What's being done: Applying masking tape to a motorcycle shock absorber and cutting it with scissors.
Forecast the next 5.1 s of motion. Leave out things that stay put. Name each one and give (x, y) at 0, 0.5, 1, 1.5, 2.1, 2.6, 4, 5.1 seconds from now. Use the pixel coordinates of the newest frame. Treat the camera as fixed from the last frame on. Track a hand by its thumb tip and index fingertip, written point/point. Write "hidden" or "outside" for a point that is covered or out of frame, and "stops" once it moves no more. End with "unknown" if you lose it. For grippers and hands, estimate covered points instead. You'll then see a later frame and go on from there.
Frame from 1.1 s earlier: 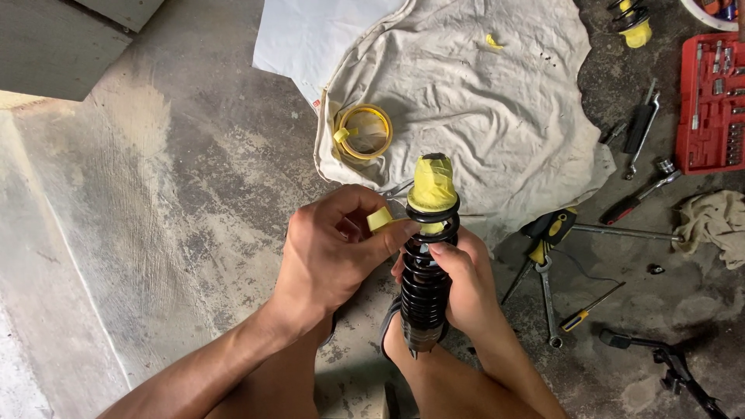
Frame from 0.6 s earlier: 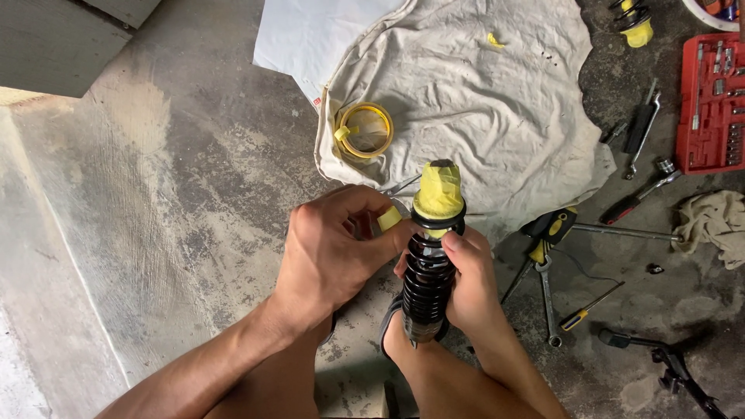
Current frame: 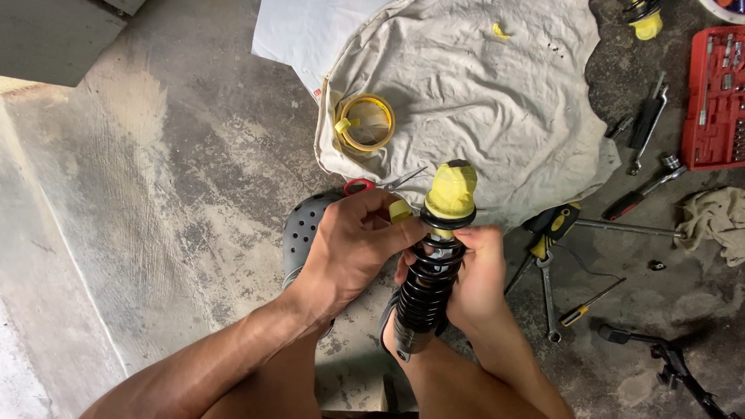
black coil-spring shock absorber with yellow taped end: (433, 261) (432, 266) (436, 253) (422, 210) (419, 221) (406, 262) (405, 233) (413, 276)
strip of yellow masking tape: (399, 211) (410, 206) (443, 196) (456, 203) (475, 215) (495, 232) (455, 205) hidden
left hand: (421, 225)/(413, 229) (424, 222)/(422, 229) (407, 250)/(408, 220) (440, 248)/(405, 156) (406, 262)/(396, 171) (390, 287)/(412, 203) (434, 253)/(396, 168) (416, 323)/(406, 233)
right hand: (463, 229)/(422, 243) (461, 226)/(436, 250) (476, 225)/(440, 226) (430, 239)/(423, 191) (461, 233)/(490, 166) (465, 238)/(475, 236) (432, 220)/(422, 188) (422, 306)/(420, 236)

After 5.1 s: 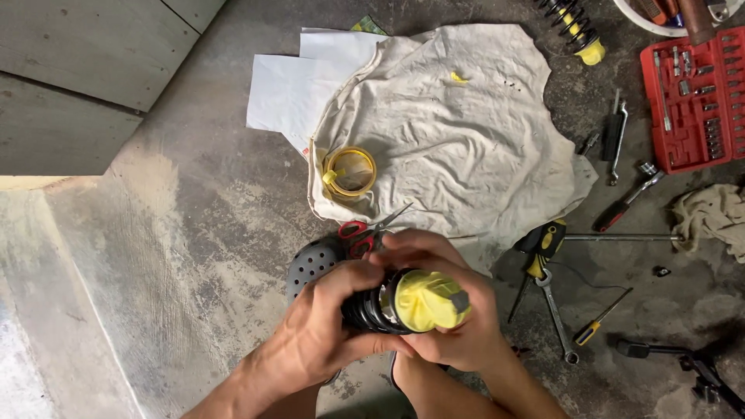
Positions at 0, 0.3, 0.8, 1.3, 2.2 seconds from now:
black coil-spring shock absorber with yellow taped end: (390, 306) (394, 298) (397, 277) (392, 264) (386, 280)
strip of yellow masking tape: hidden hidden hidden (440, 260) (440, 224)
left hand: (400, 350)/(377, 268) (403, 348)/(383, 291) (417, 330)/(390, 257) (413, 303)/(397, 248) (406, 281)/(389, 225)
right hand: (401, 333)/(394, 269) (405, 315)/(409, 253) (410, 286)/(404, 233) (413, 269)/(411, 237) (443, 231)/(457, 214)

